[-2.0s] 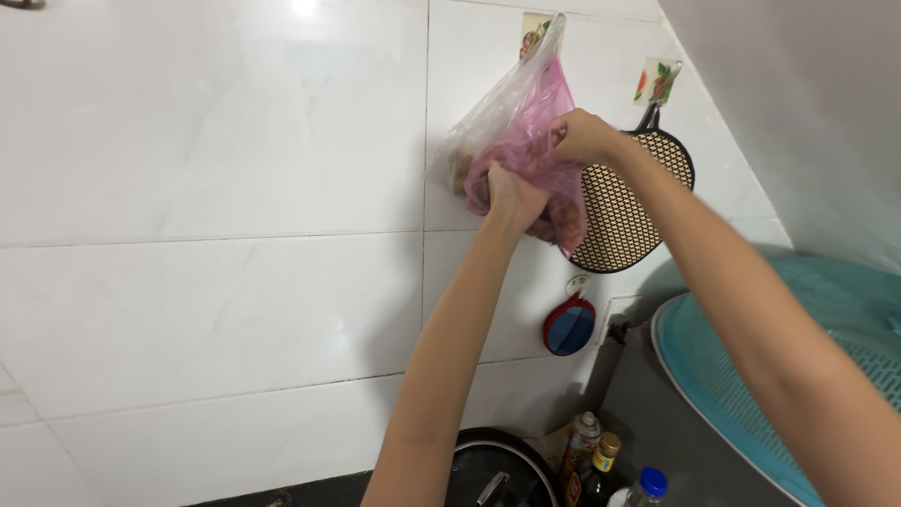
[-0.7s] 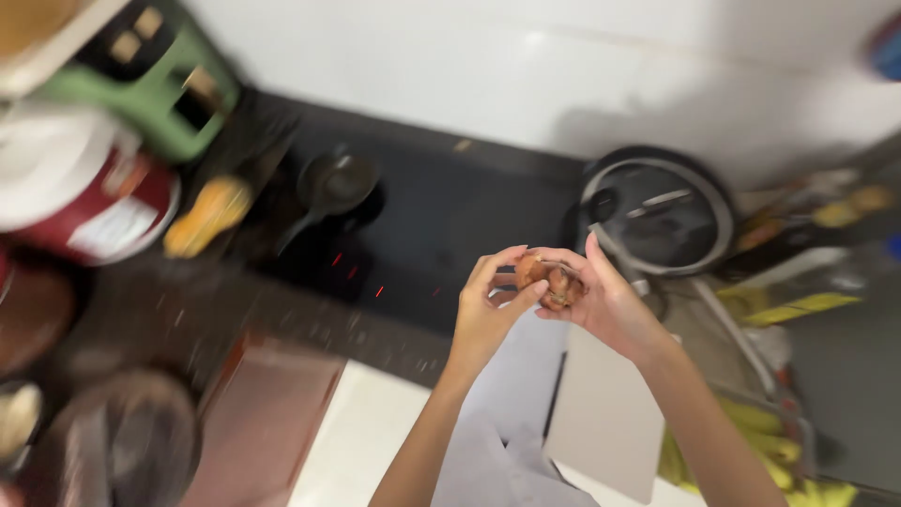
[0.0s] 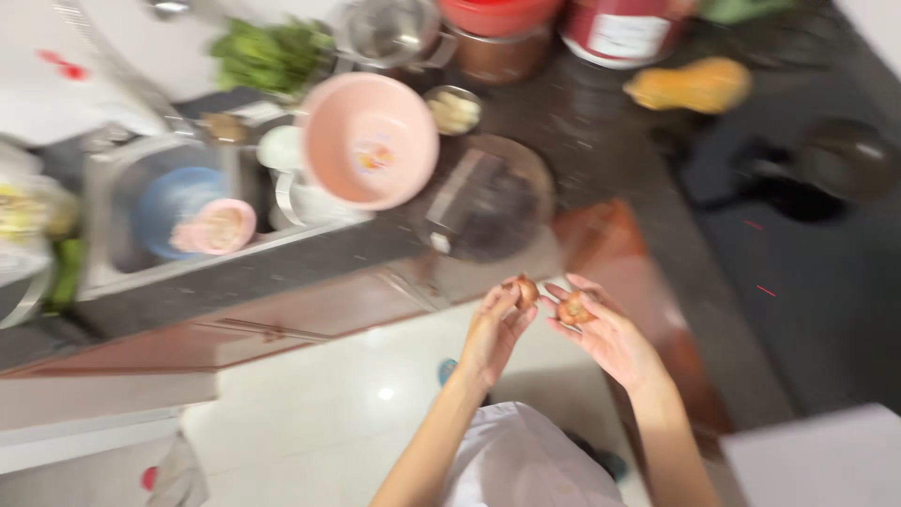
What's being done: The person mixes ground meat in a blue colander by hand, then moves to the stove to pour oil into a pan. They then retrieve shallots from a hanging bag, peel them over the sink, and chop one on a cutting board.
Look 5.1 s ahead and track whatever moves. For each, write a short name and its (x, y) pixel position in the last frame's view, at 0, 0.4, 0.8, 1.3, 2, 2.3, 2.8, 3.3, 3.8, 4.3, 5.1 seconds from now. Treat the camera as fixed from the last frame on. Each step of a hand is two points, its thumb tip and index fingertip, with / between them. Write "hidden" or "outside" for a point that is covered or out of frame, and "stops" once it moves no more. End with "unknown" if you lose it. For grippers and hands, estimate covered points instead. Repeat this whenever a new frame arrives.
single shallot: (524, 292) (366, 271) (325, 259) (330, 253) (267, 263) (165, 294) (167, 301) (215, 305) (176, 294) (199, 273) (12, 257)
shallot cluster: (573, 308) (443, 249) (435, 224) (433, 228) (393, 243) (253, 269) (186, 280) (241, 297) (196, 291) (218, 263) (51, 236)
large pink basin: (369, 141) (369, 141) (396, 152) (397, 161) (382, 158) stops
left hand: (512, 293)/(522, 284) (352, 267)/(362, 264) (309, 259)/(319, 254) (314, 254)/(323, 250) (250, 262)/(262, 257) (147, 293)/(166, 288) (152, 291)/(171, 299) (201, 293)/(222, 299) (161, 287)/(180, 290) (190, 262)/(204, 263) outside/(7, 248)
right hand: (588, 298)/(568, 279) (444, 230)/(437, 234) (426, 200)/(426, 212) (418, 212)/(428, 215) (382, 216)/(383, 226) (249, 251)/(253, 255) (184, 270)/(188, 271) (243, 280)/(244, 298) (175, 290)/(197, 286) (196, 266)/(213, 257) (30, 245)/(45, 235)

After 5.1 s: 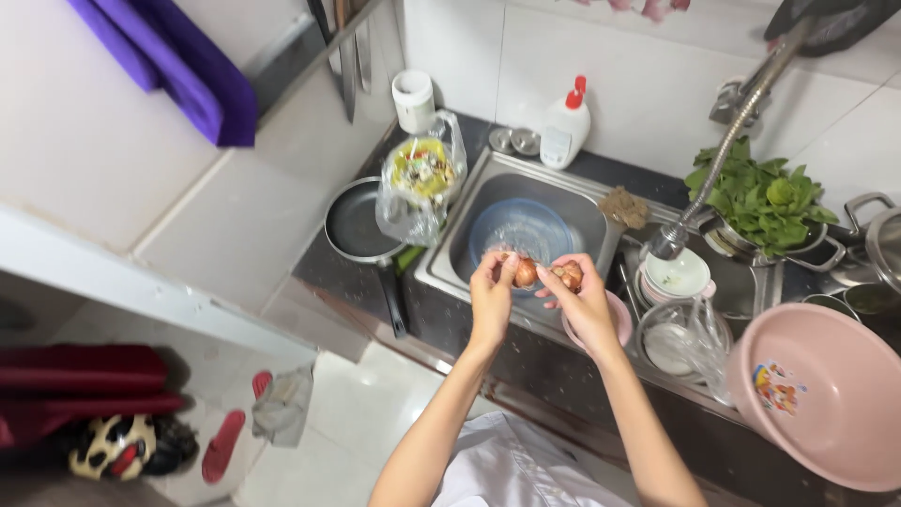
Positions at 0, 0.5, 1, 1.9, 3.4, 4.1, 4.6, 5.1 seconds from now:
single shallot: (524, 272) (339, 152) (186, 146) (479, 223) (505, 214) (489, 246) (457, 232) (449, 190)
shallot cluster: (567, 277) (427, 77) (294, 120) (511, 231) (519, 222) (513, 265) (483, 252) (466, 209)
left hand: (514, 255)/(523, 257) (312, 133)/(336, 133) (138, 129)/(169, 124) (467, 206)/(475, 209) (503, 215)/(510, 215) (483, 233)/(487, 227) (453, 218)/(451, 219) (442, 178)/(448, 179)
right hand: (545, 273)/(554, 266) (360, 98)/outside (221, 148)/outside (490, 219)/(490, 217) (494, 210)/(506, 197) (497, 246)/(493, 249) (451, 242)/(461, 232) (450, 194)/(449, 172)

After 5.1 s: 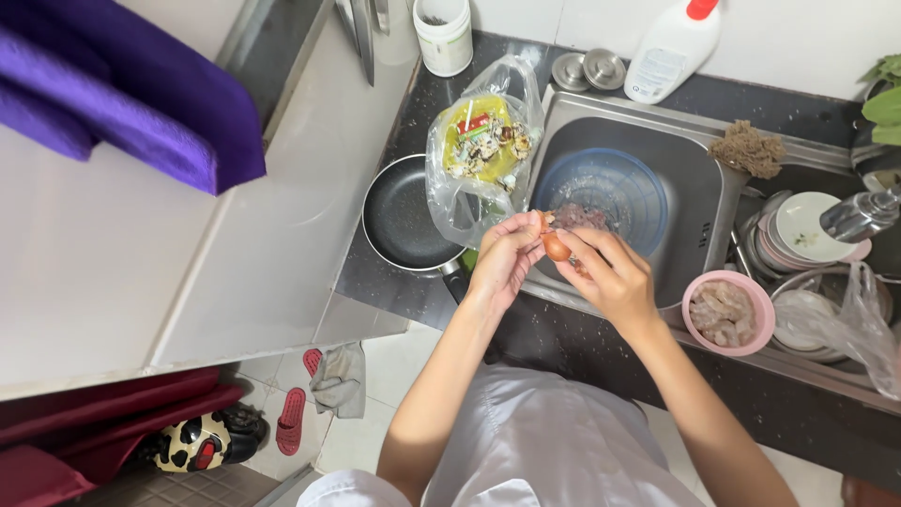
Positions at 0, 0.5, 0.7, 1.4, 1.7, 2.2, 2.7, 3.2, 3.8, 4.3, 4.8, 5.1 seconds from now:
single shallot: (556, 245) (567, 216) (575, 210) (576, 282) (555, 309) (593, 323) (737, 383) outside outside outside outside outside
shallot cluster: (581, 265) (596, 240) (606, 232) (604, 295) (569, 339) (560, 319) (552, 301) stops
left hand: (533, 219)/(541, 217) (479, 129)/(479, 126) (474, 145)/(482, 131) (567, 276)/(567, 284) (544, 300)/(542, 316) (581, 309)/(587, 329) (730, 366)/(722, 393) outside outside outside outside outside
right hand: (563, 255)/(566, 233) (562, 229)/(577, 202) (569, 226)/(585, 196) (592, 305)/(599, 273) (559, 356)/(569, 323) (620, 329)/(615, 321) (879, 460)/outside outside outside outside outside outside

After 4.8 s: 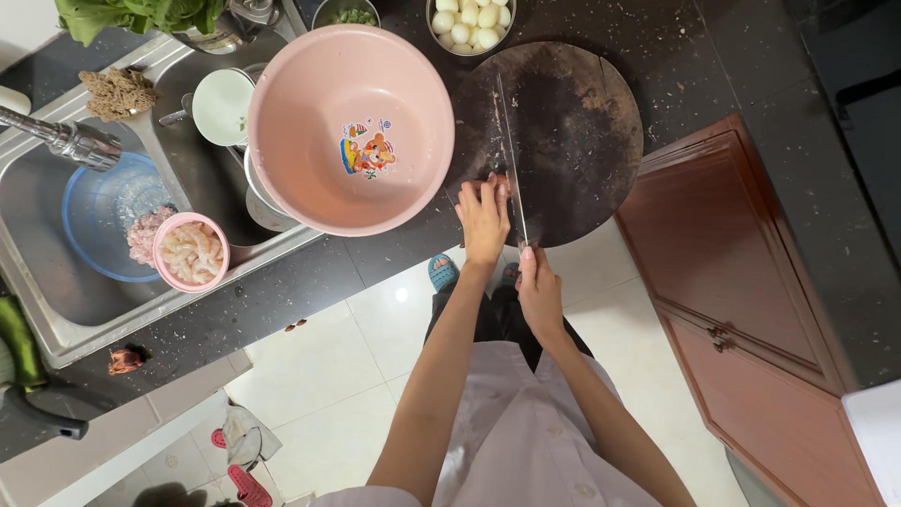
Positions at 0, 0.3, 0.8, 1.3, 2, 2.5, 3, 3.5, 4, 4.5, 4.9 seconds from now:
single shallot: (496, 187) (501, 185) (499, 190) (501, 191) (496, 184) (507, 201) (533, 218) (472, 285) (468, 326) (576, 288) (574, 262)
cleaver: (511, 166) (513, 166) (519, 173) (514, 151) (571, 148) (578, 166) (577, 198) stops
left hand: (504, 189)/(497, 177) (504, 185)/(497, 177) (503, 194)/(496, 186) (505, 194)/(498, 183) (498, 187)/(493, 179) (491, 202)/(496, 196) (517, 225)/(524, 212) (464, 301)/(454, 271) (452, 326)/(466, 323) (554, 269)/(576, 284) (566, 262)/(566, 266)
right hand: (530, 248)/(518, 252) (532, 246)/(521, 250) (542, 255)/(525, 282) (536, 231)/(523, 264) (581, 229)/(559, 265) (592, 233)/(580, 260) (537, 253)/(564, 214) (479, 299)/(478, 273) (466, 340)/(467, 319) (570, 299)/(582, 284) (581, 263)/(574, 250)

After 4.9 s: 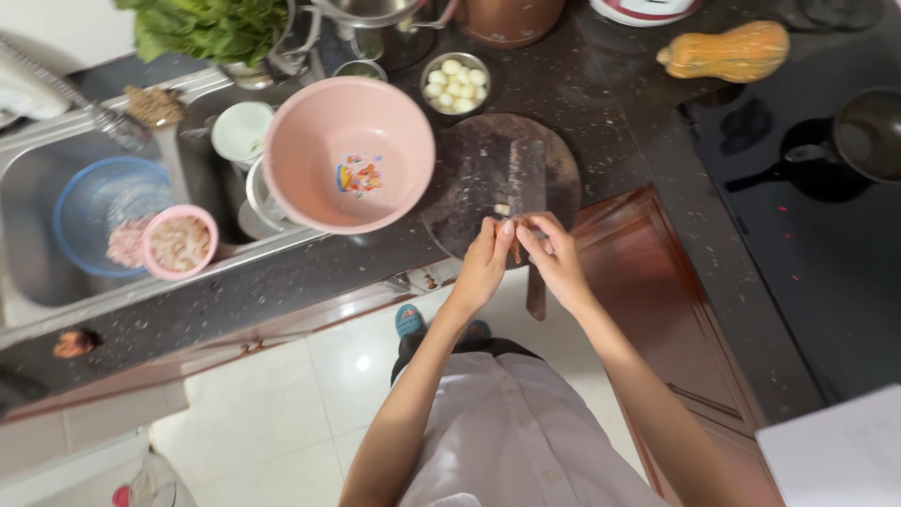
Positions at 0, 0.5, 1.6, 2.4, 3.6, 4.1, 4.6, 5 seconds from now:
single shallot: (515, 230) (435, 240) (4, 342) outside outside outside outside outside
left hand: (508, 223)/(510, 237) (436, 254)/(427, 230) (19, 347)/(16, 328) outside outside outside outside outside
right hand: (521, 230)/(516, 224) (451, 250)/(446, 233) (2, 338)/(5, 328) outside outside outside outside outside

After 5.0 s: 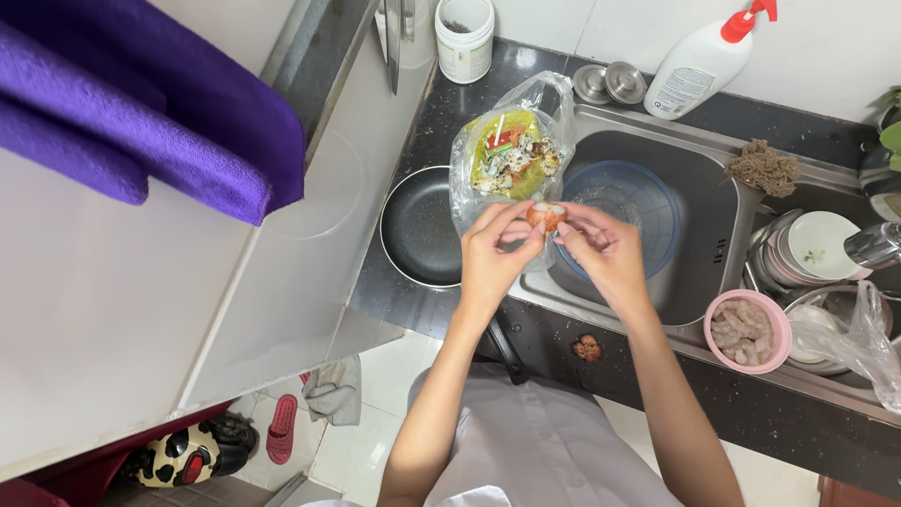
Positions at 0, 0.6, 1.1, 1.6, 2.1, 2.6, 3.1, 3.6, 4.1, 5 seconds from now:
left hand: (542, 230)/(536, 201) (548, 227)/(543, 204) (557, 224)/(545, 193) (544, 225)/(537, 200) (538, 226)/(533, 199) (545, 229)/(541, 197) (555, 231)/(542, 199) (555, 236)/(551, 212) (565, 218)/(551, 207) (565, 223)/(548, 205)
right hand: (564, 229)/(560, 205) (560, 230)/(563, 211) (554, 227)/(567, 201) (549, 224)/(553, 206) (557, 218)/(551, 195) (559, 227)/(564, 203) (559, 220)/(563, 205) (560, 220)/(558, 214) (573, 214)/(562, 209) (580, 210)/(558, 218)

